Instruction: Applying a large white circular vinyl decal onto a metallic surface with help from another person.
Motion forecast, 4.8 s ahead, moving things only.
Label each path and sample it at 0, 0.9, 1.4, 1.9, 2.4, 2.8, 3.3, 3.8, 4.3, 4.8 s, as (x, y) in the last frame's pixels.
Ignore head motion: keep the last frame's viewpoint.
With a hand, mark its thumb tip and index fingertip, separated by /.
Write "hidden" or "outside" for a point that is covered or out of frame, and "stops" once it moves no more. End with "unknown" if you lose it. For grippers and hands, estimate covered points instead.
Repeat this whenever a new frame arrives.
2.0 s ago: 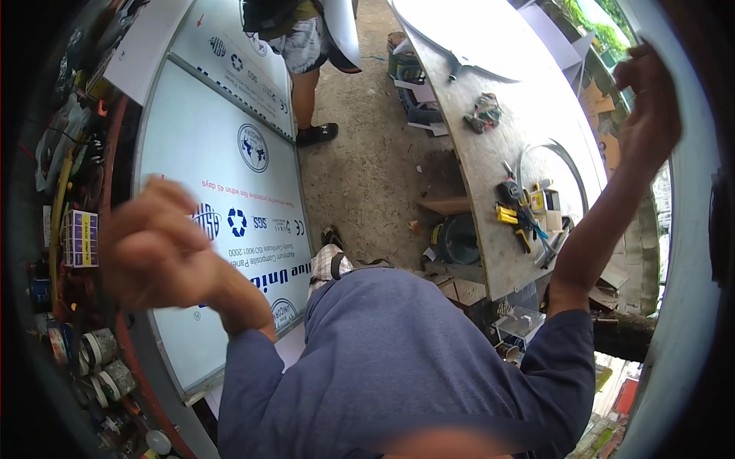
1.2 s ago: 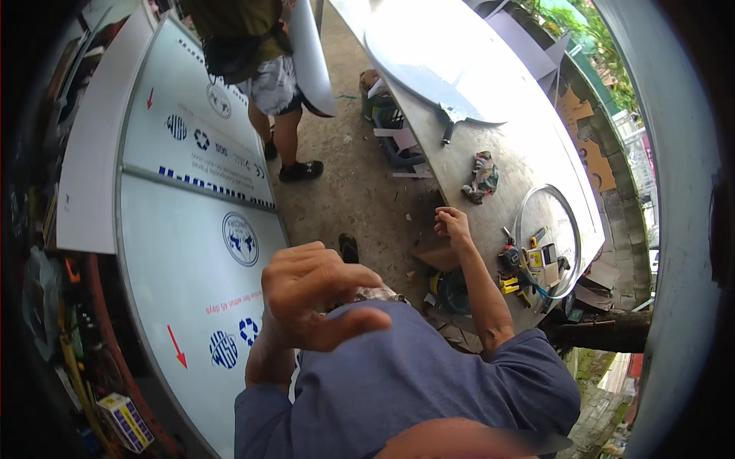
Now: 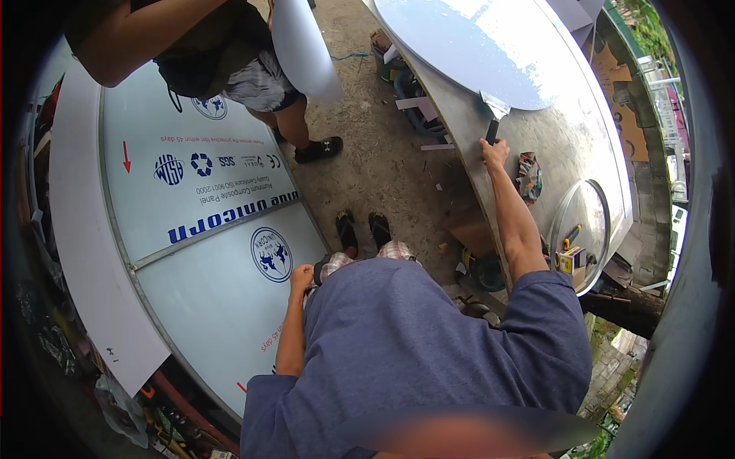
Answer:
black-handled metal squeegee: (495, 117) (478, 109) stops
left hand: (314, 267)/(312, 266) (313, 248)/(310, 252) (315, 255)/(312, 255) (315, 255)/(313, 256) (313, 252)/(311, 252) (315, 251)/(313, 252) (319, 250)/(318, 251) (318, 248)/(316, 248) stops
right hand: (481, 141)/(498, 142) (481, 188)/(488, 197) (481, 188)/(489, 194) (482, 187)/(489, 193) (482, 187)/(489, 192) (484, 188)/(491, 193) (486, 188)/(495, 194) (485, 186)/(493, 192) stops

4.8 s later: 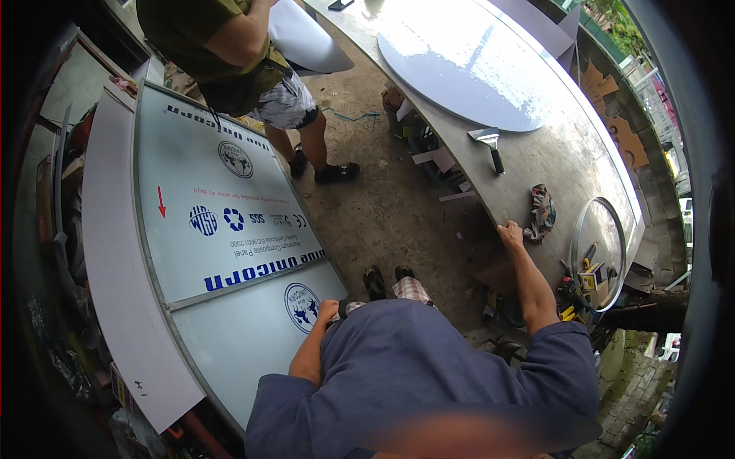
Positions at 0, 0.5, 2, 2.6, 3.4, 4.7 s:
black-handled metal squeegee: (490, 147) (490, 147) (550, 188) stops
left hand: (344, 305)/(341, 304) (342, 307)/(340, 307) (389, 293)/(386, 294) (384, 290)/(382, 291) (347, 322)/(344, 326) (387, 188)/(389, 180)
right hand: (498, 226)/(505, 230) (499, 220)/(505, 224) (537, 215)/(543, 208) (481, 247)/(478, 250) (438, 282)/(440, 288) (524, 49)/(505, 42)

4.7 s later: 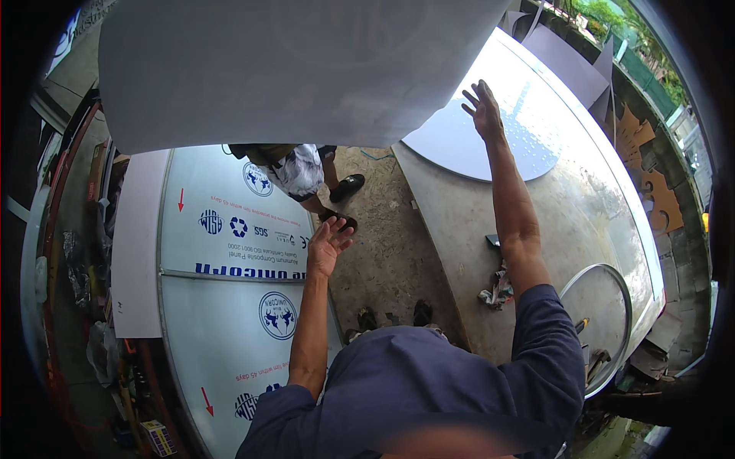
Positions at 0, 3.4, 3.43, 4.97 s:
large white circular vinyl decal: (299, 69) (441, 153) (442, 150) (462, 126)
left hand: (322, 224)/(335, 218) (311, 190)/(312, 181) (316, 183)/(316, 173) (371, 128)/(368, 125)
right hand: (481, 86)/(479, 82) (575, 154)/(569, 145) (575, 152)/(570, 143) (566, 122)/(553, 121)

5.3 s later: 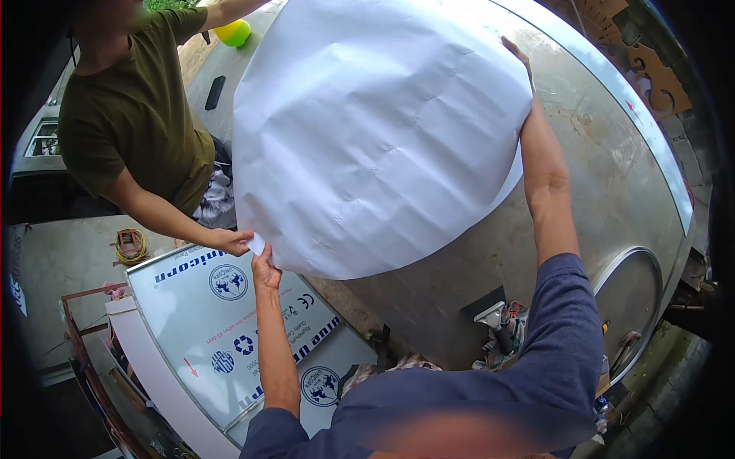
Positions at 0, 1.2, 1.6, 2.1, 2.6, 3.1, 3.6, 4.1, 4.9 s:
large white circular vinyl decal: (379, 138) (364, 132) (374, 131) (381, 132) (380, 128) (385, 123) (384, 124) (384, 165) (372, 172)
left hand: (260, 247)/(258, 238) (317, 276)/(311, 266) (322, 273)/(317, 263) (335, 263)/(334, 263) (333, 261)/(334, 259) (329, 257)/(336, 257) (312, 263)/(316, 263) (314, 248)/(320, 251) (317, 224)/(319, 230)
right hand: (492, 41)/(479, 36) (452, 7)/(449, 14) (457, 11)/(457, 6) (479, 36)/(482, 32) (481, 30)/(476, 24) (479, 24)/(468, 15) (473, 25)/(464, 13) (462, 109)/(457, 92) (455, 195)/(449, 173)

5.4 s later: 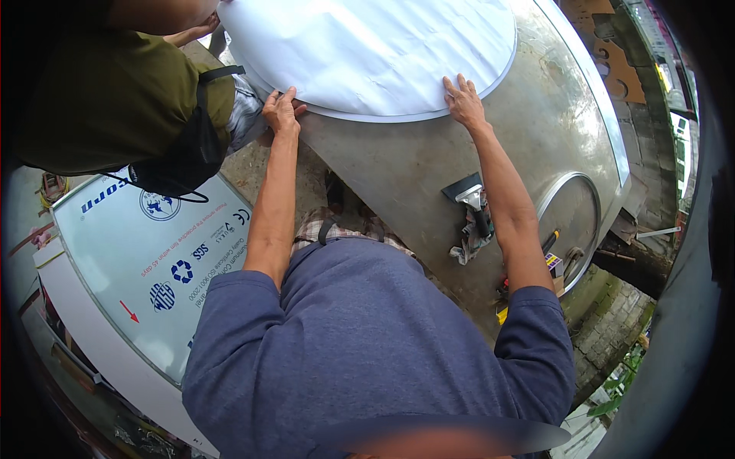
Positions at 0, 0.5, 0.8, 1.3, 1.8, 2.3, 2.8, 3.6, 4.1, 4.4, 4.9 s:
large white circular vinyl decal: (373, 48) (395, 29) (405, 24) (382, 29) (373, 29) (366, 33) (365, 39) (362, 38) (372, 42) (383, 8) (383, 8)
left hand: (292, 88)/(278, 88) (281, 92)/(268, 95) (339, 106)/(336, 86) (378, 121)/(381, 101) (366, 129)/(366, 109) (359, 132)/(358, 111) (355, 129)/(354, 110) (344, 126)/(347, 124) (349, 135)/(353, 139) (349, 139)/(353, 146) (350, 139)/(352, 149)
right hand: (445, 96)/(443, 77) (448, 105)/(439, 85) (450, 119)/(440, 93) (448, 116)/(441, 97) (404, 113)/(397, 98) (400, 114)/(388, 101) (401, 114)/(387, 100) (401, 116)/(388, 101) (399, 117)/(389, 106) (412, 124)/(409, 127) (426, 139)/(417, 147)

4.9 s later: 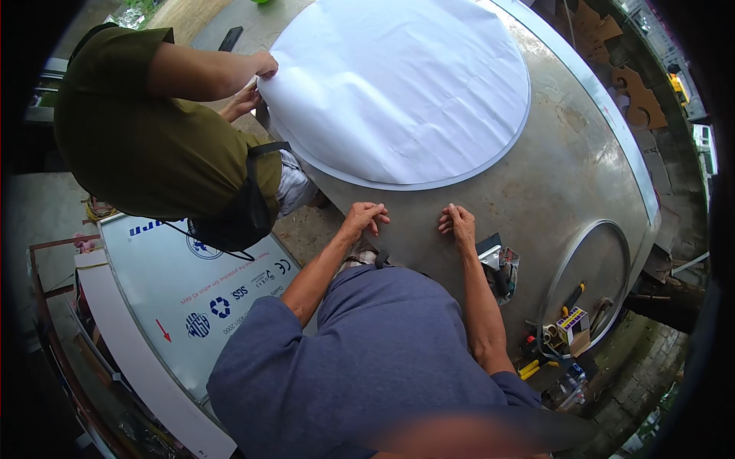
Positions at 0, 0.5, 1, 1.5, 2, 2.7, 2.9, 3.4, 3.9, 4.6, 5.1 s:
large white circular vinyl decal: (394, 86) (394, 86) (394, 86) (396, 134) (408, 139) (419, 153) (431, 159) (450, 166) stops
left hand: (383, 205)/(385, 213) (383, 203)/(386, 212) (381, 202)/(384, 207) (374, 180)/(374, 179) (372, 172)/(376, 173) (386, 181)/(387, 175) stops
right hand: (452, 205)/(444, 213) (453, 204)/(445, 211) (450, 203)/(445, 208) (410, 185)/(408, 166) (404, 181)/(401, 172) (395, 171)/(392, 167) stops

